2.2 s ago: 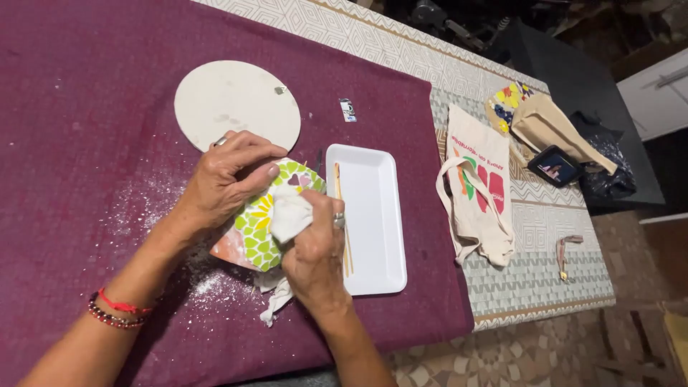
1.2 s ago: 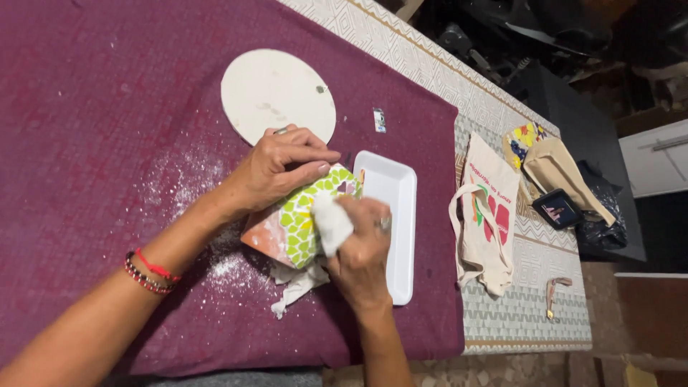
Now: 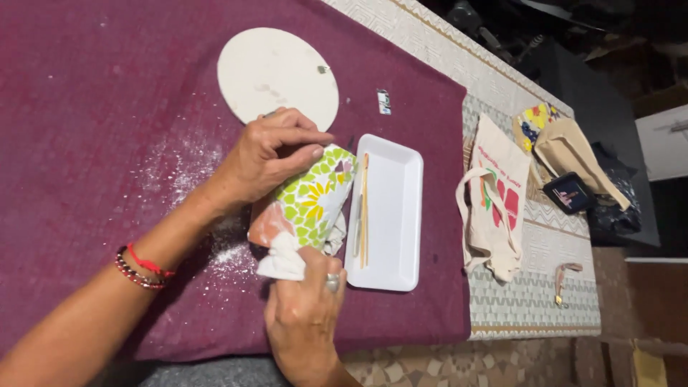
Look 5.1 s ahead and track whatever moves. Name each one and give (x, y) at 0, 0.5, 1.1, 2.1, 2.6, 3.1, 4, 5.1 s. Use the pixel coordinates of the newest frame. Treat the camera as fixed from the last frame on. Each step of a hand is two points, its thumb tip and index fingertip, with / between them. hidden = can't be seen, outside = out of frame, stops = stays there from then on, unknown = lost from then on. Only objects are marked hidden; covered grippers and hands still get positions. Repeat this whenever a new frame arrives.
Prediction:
terracotta pot with flower mosaic: (304, 201) (306, 199) (309, 195) (306, 205) (309, 199) (308, 201) (307, 200) (289, 196)
small white wiping cloth: (282, 259) (274, 240) (270, 234) (255, 268) (281, 260) (298, 277) (279, 253) (308, 233)
left hand: (319, 152)/(332, 138) (321, 154)/(332, 140) (322, 154)/(334, 141) (325, 157)/(332, 143) (331, 180)/(323, 147) (330, 180)/(323, 146) (325, 180)/(320, 147) (293, 172)/(284, 135)
right hand: (286, 275)/(288, 262) (289, 258)/(281, 239) (289, 247)/(277, 225) (260, 278)/(252, 271) (287, 280)/(289, 272) (318, 289)/(302, 272) (286, 256)/(287, 256) (312, 231)/(296, 227)

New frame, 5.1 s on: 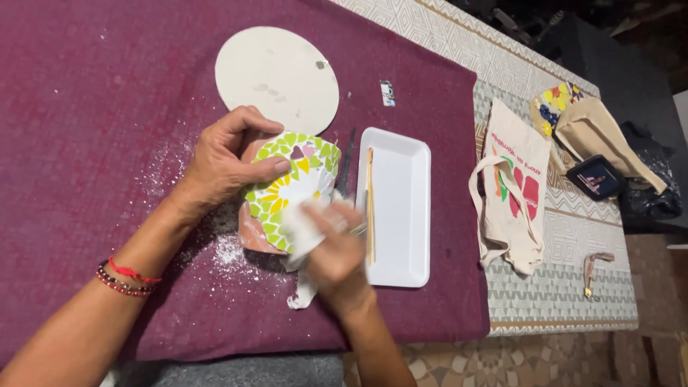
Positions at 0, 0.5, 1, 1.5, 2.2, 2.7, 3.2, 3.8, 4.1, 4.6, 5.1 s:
terracotta pot with flower mosaic: (286, 191) (286, 194) (290, 191) (287, 196) (317, 189) (323, 168) (309, 159) (291, 148) (296, 154) (304, 161) (290, 178)
small white wiping cloth: (303, 228) (330, 200) (284, 222) (324, 174) (372, 192) (374, 198) (342, 190) (284, 248) (344, 141) (302, 241) (287, 252)
left hand: (288, 167)/(278, 129) (283, 164)/(271, 128) (279, 164)/(265, 129) (279, 166)/(266, 131) (298, 161)/(292, 151) (296, 203)/(291, 189) (269, 134)/(263, 129) (233, 91)/(231, 96) (237, 95)/(236, 99) (254, 99)/(247, 102) (254, 110)/(247, 119)
right hand: (306, 225)/(291, 222) (316, 202)/(314, 193) (266, 226)/(261, 224) (314, 178)/(312, 171) (349, 199)/(352, 189) (353, 201)/(364, 181) (329, 200)/(325, 194) (284, 246)/(276, 255) (327, 160)/(317, 151) (315, 234)/(301, 246) (319, 227)/(307, 234)

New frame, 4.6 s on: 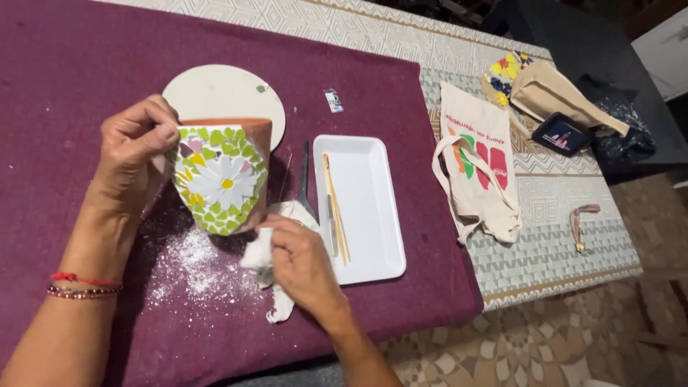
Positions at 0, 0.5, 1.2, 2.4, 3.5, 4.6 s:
terracotta pot with flower mosaic: (221, 176) (225, 195) (235, 194) (235, 194) (235, 194) (224, 189)
small white wiping cloth: (258, 253) (249, 267) (252, 270) hidden hidden hidden
thin wooden skewer: (339, 213) (339, 213) (339, 213) (334, 190) (399, 201) (307, 186)
left hand: (175, 132)/(172, 136) (188, 142)/(184, 151) (296, 176)/(307, 163) (340, 204)/(339, 210) (352, 169)/(374, 165) (186, 170)/(185, 141)
right hand: (273, 244)/(263, 258) (279, 237)/(269, 246) (346, 221)/(341, 213) (357, 237)/(356, 230) (376, 181)/(376, 166) (277, 167)/(276, 158)

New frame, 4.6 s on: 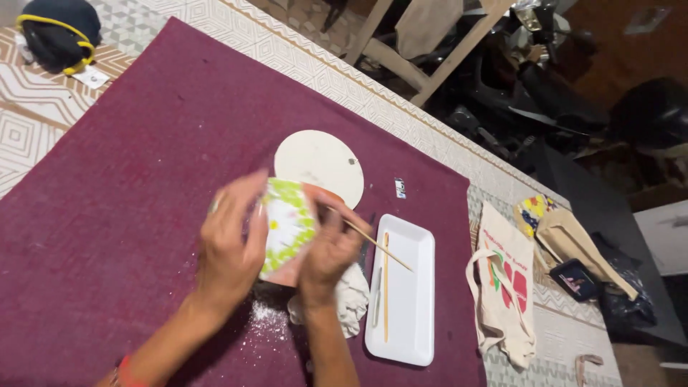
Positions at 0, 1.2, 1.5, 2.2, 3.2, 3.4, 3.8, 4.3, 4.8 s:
terracotta pot with flower mosaic: (290, 230) (272, 217) stops
thin wooden skewer: (371, 239) (365, 210) (357, 222) (353, 225) (340, 230) stops
left hand: (257, 206)/(262, 179) (294, 268)/(298, 238) stops
right hand: (334, 213)/(332, 204) (332, 196)/(338, 197) (324, 205)/(328, 207) (319, 205)/(324, 209) (306, 201)/(308, 204) (308, 202)/(306, 206) (305, 199)/(303, 202) stops

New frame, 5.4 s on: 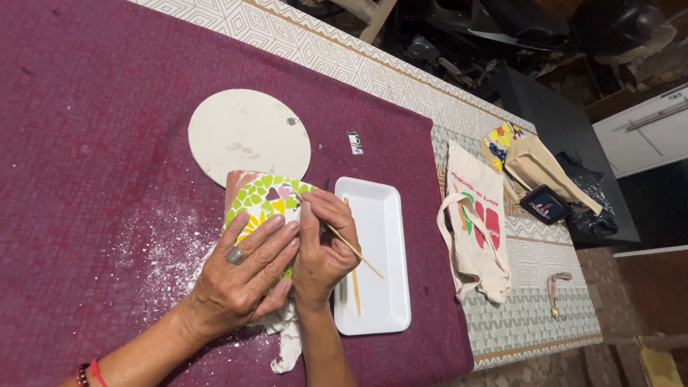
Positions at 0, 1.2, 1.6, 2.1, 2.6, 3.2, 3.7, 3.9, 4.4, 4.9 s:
left hand: (290, 275)/(296, 244) (290, 276)/(296, 245) (290, 275)/(295, 246) (291, 276)/(295, 246) (291, 276)/(294, 249) (294, 284)/(285, 250) stops
right hand: (309, 205)/(308, 204) (306, 206)/(305, 209) (301, 205)/(303, 208) (300, 200)/(302, 197) (299, 204)/(301, 202) (306, 219)/(304, 217) (306, 217)/(304, 217) (304, 218)/(302, 218) (296, 217)/(297, 218) (301, 219)/(298, 222)

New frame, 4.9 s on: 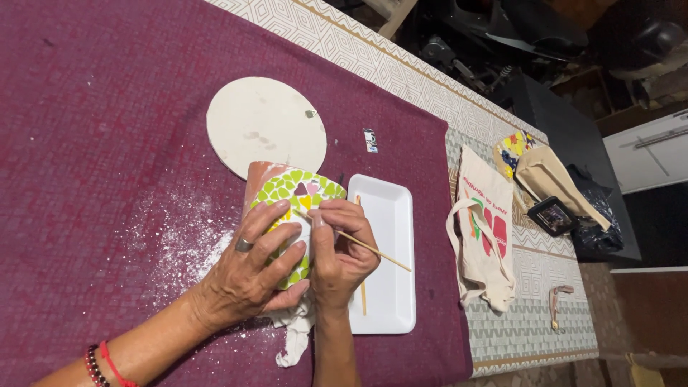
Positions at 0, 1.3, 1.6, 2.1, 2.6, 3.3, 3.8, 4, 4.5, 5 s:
terracotta pot with flower mosaic: (291, 220) (292, 221) (292, 221) (291, 221) (295, 223) (294, 223) (293, 223) (292, 224) (279, 221) (267, 224)
thin wooden skewer: (354, 240) (352, 237) (359, 240) (378, 235) (373, 233) (372, 233) (372, 236) (378, 238) (362, 241) (340, 248)
left hand: (307, 278)/(301, 247) (307, 277)/(301, 247) (308, 278)/(302, 247) (306, 278)/(302, 245) (308, 279)/(303, 246) (307, 279)/(303, 245) (306, 279)/(301, 244) (306, 280)/(303, 240) (284, 264)/(276, 225) (245, 223)/(246, 233)
right hand: (322, 217)/(319, 219) (318, 212)/(317, 215) (325, 215)/(323, 218) (345, 215)/(349, 215) (340, 215)/(346, 218) (338, 215)/(347, 220) (338, 224)/(347, 228) (343, 221)/(352, 229) (338, 223)/(344, 221) (303, 221)/(315, 228)

